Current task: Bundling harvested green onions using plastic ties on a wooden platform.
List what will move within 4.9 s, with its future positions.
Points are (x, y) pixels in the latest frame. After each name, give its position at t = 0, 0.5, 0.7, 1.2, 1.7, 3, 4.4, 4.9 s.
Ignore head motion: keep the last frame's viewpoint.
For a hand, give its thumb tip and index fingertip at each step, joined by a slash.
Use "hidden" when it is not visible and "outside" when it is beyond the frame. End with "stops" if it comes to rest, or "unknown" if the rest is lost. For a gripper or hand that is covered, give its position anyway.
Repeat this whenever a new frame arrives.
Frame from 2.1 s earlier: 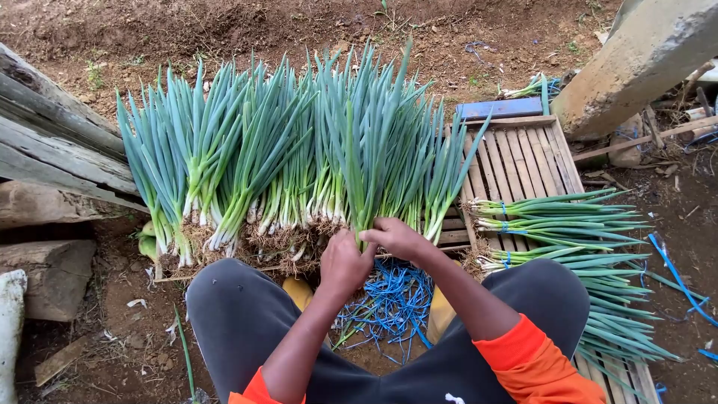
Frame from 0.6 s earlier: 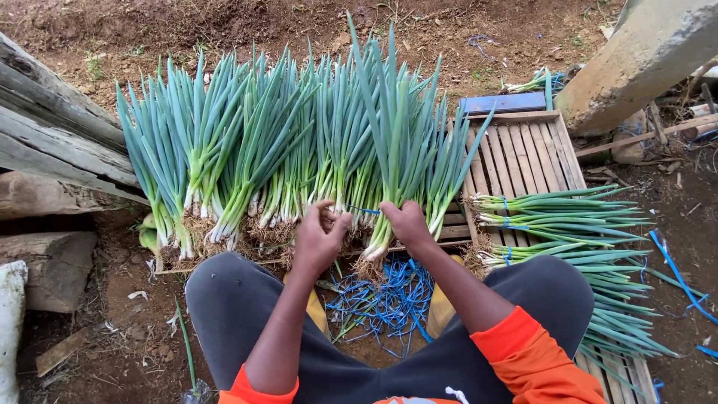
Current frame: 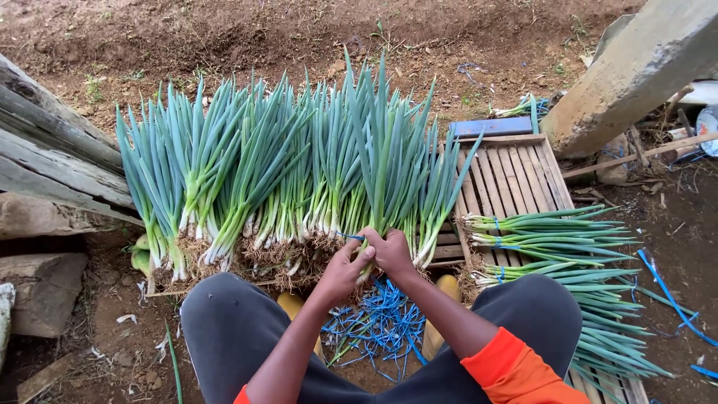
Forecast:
bunch of green onions: (381, 185) (385, 185) (384, 185) (378, 184) (361, 174) (450, 195) (352, 189) (351, 183)
blue plastic tie: (353, 237) (366, 242) (365, 241) (361, 244) (353, 235) (379, 253) (355, 230) (352, 232)
left hand: (373, 248)/(367, 230) (380, 261)/(365, 225) (380, 258)/(365, 229) (373, 249)/(363, 229) (361, 243)/(355, 225) (373, 261)/(372, 246) (344, 238)/(350, 235) (355, 240)/(348, 227)
right hand: (364, 232)/(361, 239) (362, 227)/(357, 234) (365, 230)/(362, 235) (351, 225)/(356, 241) (366, 234)/(363, 239) (367, 230)/(378, 233) (373, 225)/(365, 225) (357, 231)/(356, 234)

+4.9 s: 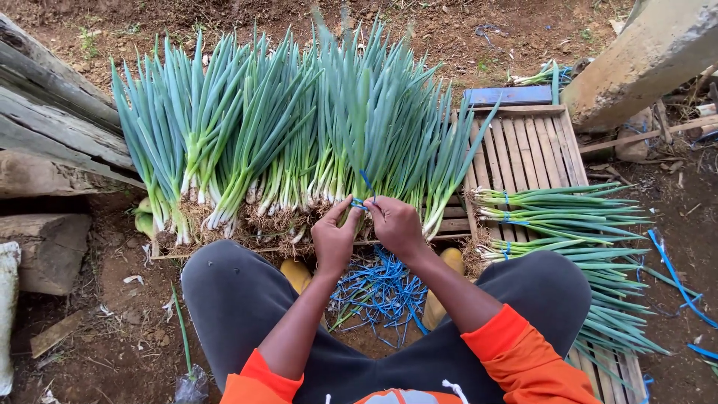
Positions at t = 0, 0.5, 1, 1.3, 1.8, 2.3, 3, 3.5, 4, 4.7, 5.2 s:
bunch of green onions: (359, 151) (455, 160) (468, 177) (452, 159) (351, 156) (358, 162) (363, 171) (369, 182) (365, 178) stops
blue plastic tie: (359, 203) (381, 228) (370, 200) (394, 230) (354, 197) (357, 198) (362, 207) (371, 217) (366, 214) stops
left hand: (362, 211)/(355, 198) (382, 229)/(381, 220) (390, 237)/(390, 226) (396, 238)/(395, 222) (345, 203)/(357, 204) (352, 199)/(359, 203) (359, 210)/(359, 208) (368, 220)/(370, 220) (365, 210)/(357, 210) (362, 209)/(364, 208) (360, 210)/(363, 209)
right hand: (364, 202)/(362, 205) (372, 201)/(376, 206) (377, 204)/(382, 204) (398, 186)/(393, 167) (382, 201)/(368, 208) (364, 199)/(363, 201) (362, 203)/(361, 201) (375, 216)/(367, 215) (373, 218)/(372, 212) (369, 204)/(368, 208) (363, 211)/(365, 210)

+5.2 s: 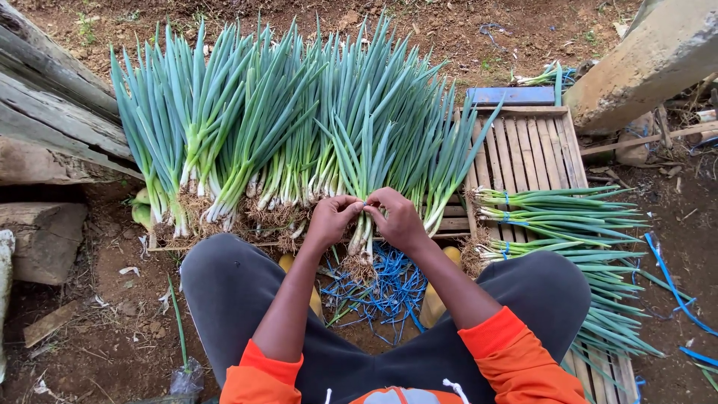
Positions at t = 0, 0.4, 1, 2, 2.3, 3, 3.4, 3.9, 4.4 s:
bunch of green onions: (366, 172) (367, 173) (364, 170) (362, 174) (366, 177) (366, 174) (366, 162) (379, 158) (446, 161)
blue plastic tie: (366, 206) (368, 204) (363, 204) (364, 209) (366, 212) (366, 208) (366, 205) (376, 207) (404, 215)
left hand: (362, 204)/(365, 203) (365, 200)/(363, 194) (347, 196)/(345, 193) (356, 209)/(355, 213) (363, 214)/(360, 217) (359, 208)/(357, 211) (355, 206)/(357, 207) (368, 205)/(366, 205) (411, 224)/(387, 199)
right hand: (365, 205)/(367, 204) (369, 199)/(371, 202) (378, 208)/(377, 209) (375, 212)/(373, 214) (370, 207)/(370, 210) (372, 212)/(373, 209) (375, 206)/(372, 207) (397, 205)/(389, 199) (409, 194)/(402, 196)

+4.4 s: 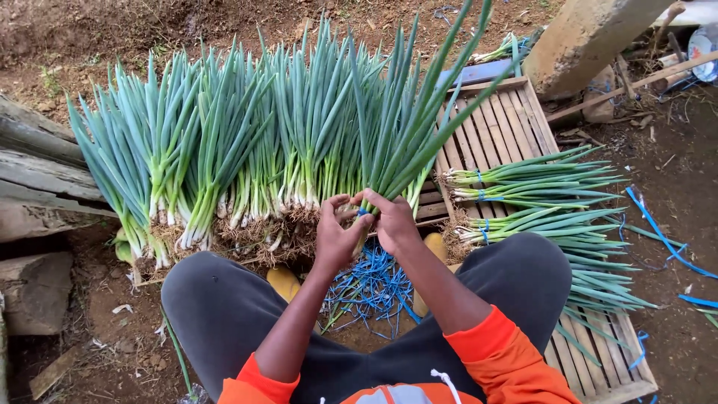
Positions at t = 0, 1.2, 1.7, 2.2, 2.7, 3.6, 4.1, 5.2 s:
bunch of green onions: (398, 151) (512, 133) (529, 151) (514, 155) stops
blue plastic tie: (365, 211) (467, 152) (480, 164) stops
blue plastic tie: hidden hidden hidden hidden hidden hidden (352, 273) (310, 256)
left hand: (372, 219)/(347, 199) (471, 153)/(469, 156) (474, 155)/(477, 158) (431, 191)/(437, 185) (342, 274)/(344, 273) (365, 291)/(355, 287) (352, 275)/(351, 278) (295, 271)/(304, 275)
right hand: (366, 190)/(361, 193) (416, 211)/(425, 204) (457, 144)/(457, 161) (428, 176)/(435, 171) (415, 170)/(414, 169) (403, 222)/(398, 207) (355, 293)/(353, 274) (383, 255)/(381, 259)

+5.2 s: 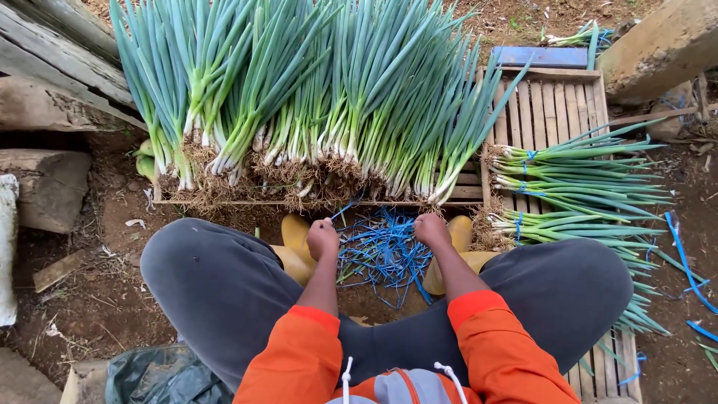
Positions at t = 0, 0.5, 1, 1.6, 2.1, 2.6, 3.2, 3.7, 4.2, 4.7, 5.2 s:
blue plastic tie: (342, 210) (362, 203) (391, 222) (423, 207) (390, 167) (450, 103) (442, 91) (434, 80) (415, 120) (408, 131) (401, 142)
bunch of green onions: (350, 95) (350, 95) (350, 95) (350, 95) (350, 95) (350, 95) (367, 82) (363, 76) (330, 62) (395, 80) (386, 72)
left hand: (324, 222)/(332, 228) (351, 213)/(358, 216) (403, 240)/(404, 244) (398, 226)/(398, 230) (395, 198)/(402, 200) (399, 202)/(397, 199) (355, 149)/(344, 130) (356, 141)/(344, 134) (368, 140)/(378, 139) (403, 177)/(401, 165) (394, 174)/(378, 153)
right hand: (414, 225)/(410, 229) (396, 242)/(396, 236) (386, 203)/(381, 208) (487, 138)/(477, 141) (387, 192)/(382, 199) (464, 127)/(449, 135) (467, 110)/(457, 122) (462, 112)/(454, 127) (438, 141)/(432, 149) (399, 174)/(392, 173) (404, 153)/(397, 152)

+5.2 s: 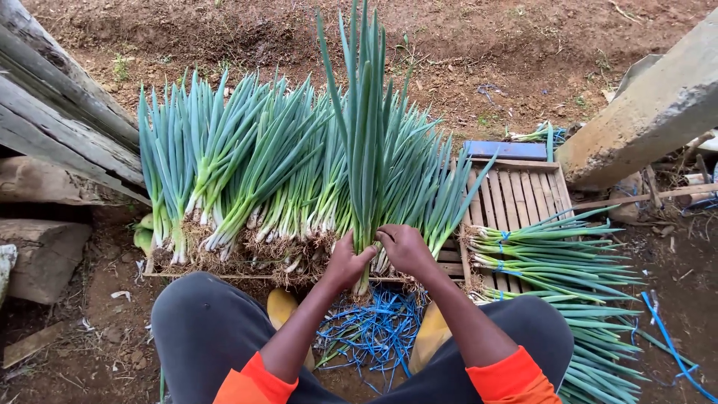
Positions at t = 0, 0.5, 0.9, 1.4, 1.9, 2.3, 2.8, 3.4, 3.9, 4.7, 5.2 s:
blue plastic tie: (378, 225) (373, 233) (371, 235) (369, 237) (368, 225) (366, 216) (362, 221) (378, 226) (373, 237) (367, 243) (366, 240)
bunch of green onions: (363, 168) (344, 168) (348, 169) (318, 173) (302, 192) (298, 209) (312, 200) (340, 174) (363, 192) (362, 202) (362, 204)
left hand: (372, 252)/(359, 232) (368, 241)/(366, 229) (375, 231)/(362, 237) (369, 226)/(370, 225) (364, 224)/(372, 222) (362, 215)/(375, 217) (353, 222)/(368, 237) (371, 231)/(372, 235) (371, 237)/(350, 251) (363, 240)/(353, 257) (363, 236)/(355, 254)
right hand: (381, 234)/(376, 232) (379, 234)/(371, 231) (379, 234)/(373, 233) (368, 239)/(367, 227) (360, 251)/(355, 242) (368, 247)/(359, 251) (358, 245)/(345, 241) (371, 234)/(370, 241) (377, 244)/(372, 252) (378, 249)/(375, 257) (375, 234)/(374, 239)

